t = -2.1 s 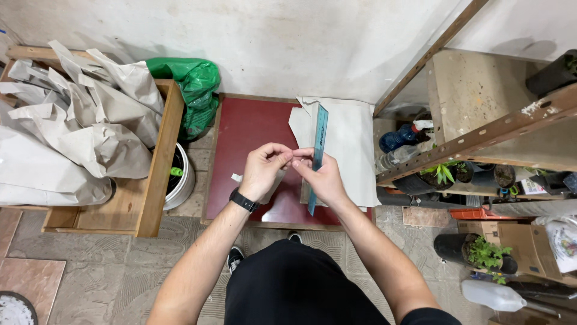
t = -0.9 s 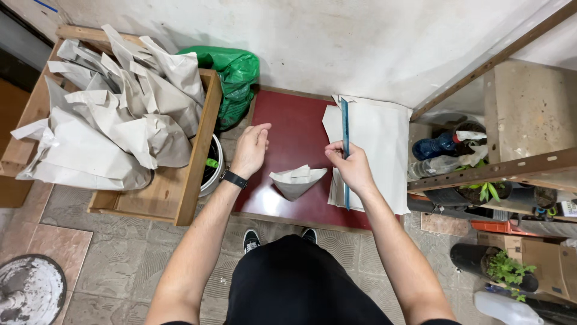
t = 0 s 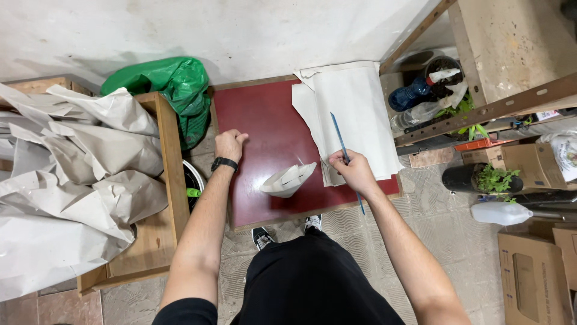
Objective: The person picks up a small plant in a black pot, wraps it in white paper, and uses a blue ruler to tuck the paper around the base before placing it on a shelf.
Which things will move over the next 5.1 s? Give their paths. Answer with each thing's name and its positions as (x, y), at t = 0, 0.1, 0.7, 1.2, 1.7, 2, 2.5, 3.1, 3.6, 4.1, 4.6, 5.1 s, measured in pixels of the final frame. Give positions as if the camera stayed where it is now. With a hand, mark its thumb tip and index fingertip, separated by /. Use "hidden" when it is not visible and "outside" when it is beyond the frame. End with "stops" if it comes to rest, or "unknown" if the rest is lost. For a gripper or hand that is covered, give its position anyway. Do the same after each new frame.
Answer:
blue ruler: (347, 162) (346, 163) (326, 186) (317, 182) (319, 182) (322, 192) (316, 184) (315, 185) (327, 167) (340, 179) (343, 192) (338, 197)
white wrapping paper: (289, 180) (289, 180) (292, 183) (286, 175) (286, 175) (286, 175) (295, 171) (299, 158) (291, 147) (285, 137) (270, 129) (266, 128)
left hand: (247, 134)/(243, 140) (242, 137)/(243, 135) (272, 169)/(275, 170) (276, 189)/(273, 181) (281, 196)/(273, 184) (283, 187)/(265, 168) (283, 191)/(274, 171) (299, 187)/(282, 175) (310, 191)/(279, 158) (315, 176)/(287, 145) (291, 160)/(283, 144) (283, 157)/(284, 141)
right hand: (332, 160)/(330, 159) (330, 163)/(329, 161) (312, 176)/(308, 179) (307, 169)/(301, 169) (308, 170)/(304, 168) (311, 182)/(306, 182) (306, 174)/(304, 168) (303, 175)/(300, 167) (312, 164)/(308, 155) (353, 182)/(334, 163) (338, 201)/(339, 180) (331, 208)/(330, 186)

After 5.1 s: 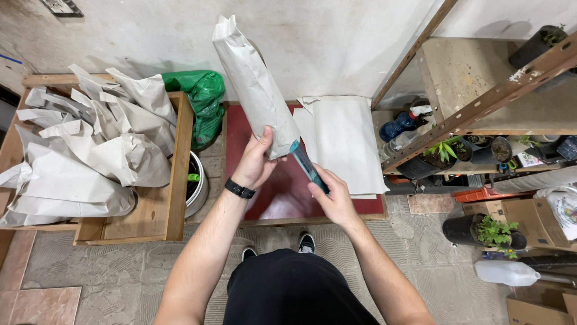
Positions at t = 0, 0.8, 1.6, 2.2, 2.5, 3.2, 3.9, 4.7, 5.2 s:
blue ruler: (315, 176) (306, 194) (310, 189) (310, 185) (311, 185) (311, 191) (311, 186) (315, 179) (315, 185)
left hand: (269, 126)/(274, 119) (268, 121)/(275, 115) (282, 127)/(273, 113) (285, 130)/(276, 116) (285, 126)/(275, 112) (286, 125)/(269, 111) (285, 123)/(269, 112) (282, 123)/(266, 110) (288, 122)/(273, 113)
right hand: (307, 185)/(309, 166) (306, 178)/(298, 183) (307, 171)/(300, 174) (304, 170)/(301, 174) (305, 170)/(302, 176) (306, 167)/(301, 175) stops

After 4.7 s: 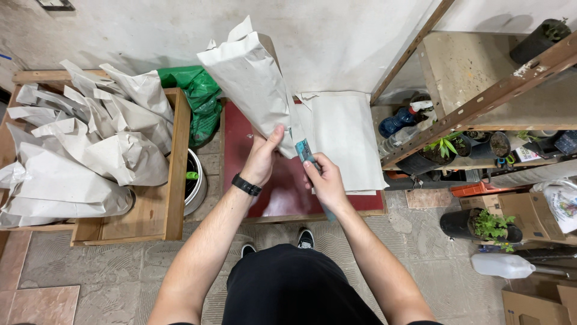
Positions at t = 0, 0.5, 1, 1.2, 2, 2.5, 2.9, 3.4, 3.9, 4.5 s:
blue ruler: (316, 176) (315, 183) (315, 181) (316, 173) (310, 175) (310, 165) (312, 174) (310, 171) (311, 165) (309, 178)
right hand: (307, 161)/(303, 165) (307, 162)/(303, 168) (306, 163)/(302, 167) (303, 164)/(304, 163) (299, 169)/(300, 167) (300, 166)/(301, 164) (299, 168)/(298, 167) (299, 168)/(299, 167) (301, 165)/(301, 162) (296, 169)/(294, 164)

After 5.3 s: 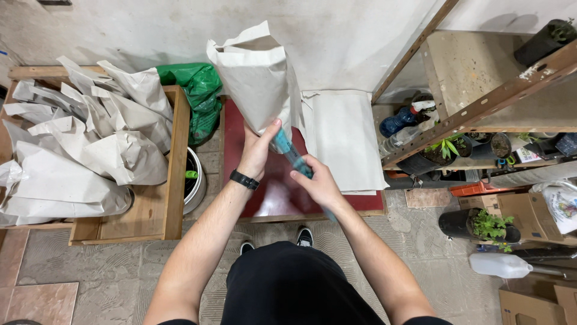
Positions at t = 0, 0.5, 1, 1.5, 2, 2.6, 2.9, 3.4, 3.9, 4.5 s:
blue ruler: (303, 172) (320, 177) (312, 196) (294, 206) (307, 195) (291, 168) (286, 164) (281, 153) (286, 97) (347, 77)
white wrapping paper: (257, 85) (263, 124) (277, 167) (260, 174) (263, 178) (251, 171) (246, 170) (250, 168) (265, 133) (339, 118)
left hand: (281, 116)/(255, 107) (280, 151)/(255, 129) (272, 189)/(264, 167) (256, 196)/(256, 173) (262, 208)/(257, 203) (283, 197)/(272, 187) (261, 200)/(252, 202) (249, 198)/(247, 191) (266, 190)/(266, 185) (265, 97)/(273, 97)
right hand: (293, 171)/(294, 166) (305, 161)/(304, 162) (293, 181)/(296, 183) (276, 193)/(280, 191) (287, 187)/(291, 185) (273, 171)/(277, 166) (270, 168)/(268, 159) (270, 154)/(269, 155) (271, 92)/(268, 99) (339, 91)/(337, 86)

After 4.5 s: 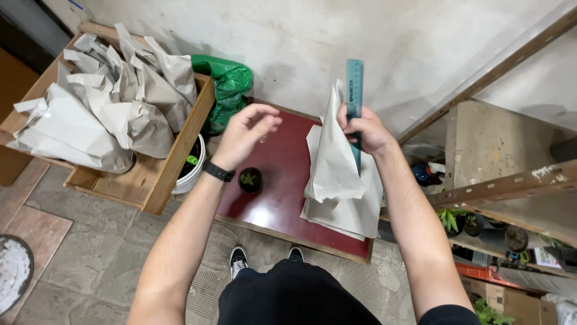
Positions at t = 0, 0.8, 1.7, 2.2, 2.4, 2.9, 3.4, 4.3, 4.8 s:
blue ruler: (354, 117) (333, 167) (331, 172) (332, 174) (331, 175) (332, 172) stops
white wrapping paper: (334, 153) (308, 203) (313, 207) (316, 208) (313, 206) (315, 204) (313, 205) stops
left hand: (264, 112)/(274, 114) (303, 168)/(305, 159) (306, 177)/(312, 166) (310, 178)/(314, 173) (311, 177)/(314, 172) (314, 175)/(306, 171) (310, 167)/(311, 173) (306, 170)/(301, 173) (303, 167)/(304, 170)
right hand: (343, 128)/(342, 122) (316, 181)/(316, 173) (321, 180)/(322, 181) (320, 182)/(321, 184) (317, 183)/(319, 184) (318, 178)/(321, 179) stops

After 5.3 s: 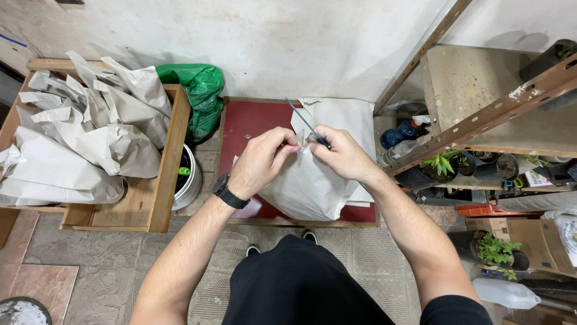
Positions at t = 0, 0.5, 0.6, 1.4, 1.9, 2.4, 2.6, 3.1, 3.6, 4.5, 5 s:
blue ruler: (324, 143) (323, 146) (323, 145) (326, 148) (336, 140) (426, 101) (434, 134) (374, 202) (367, 204) (370, 204) (337, 169)
white wrapping paper: (307, 184) (315, 192) (315, 191) (315, 184) (317, 183) (335, 132) (355, 104) (330, 155) (331, 153) (339, 160) (288, 130)
left hand: (296, 147)/(294, 145) (290, 139)/(293, 142) (288, 139)/(293, 143) (281, 132)/(282, 130) (269, 134)/(277, 135) (268, 141)/(274, 143) (276, 145)/(279, 162) (295, 187)/(299, 189) (316, 181)/(314, 183) (309, 163)/(303, 167) (268, 155)/(265, 159)
right hand: (310, 146)/(313, 151) (306, 152)/(309, 152) (304, 153)/(307, 155) (308, 158)/(314, 161) (318, 149)/(324, 153) (395, 97)/(402, 96) (415, 129)/(421, 130) (376, 189)/(380, 191) (365, 185)/(371, 183) (355, 199)/(359, 195) (327, 140)/(328, 147)

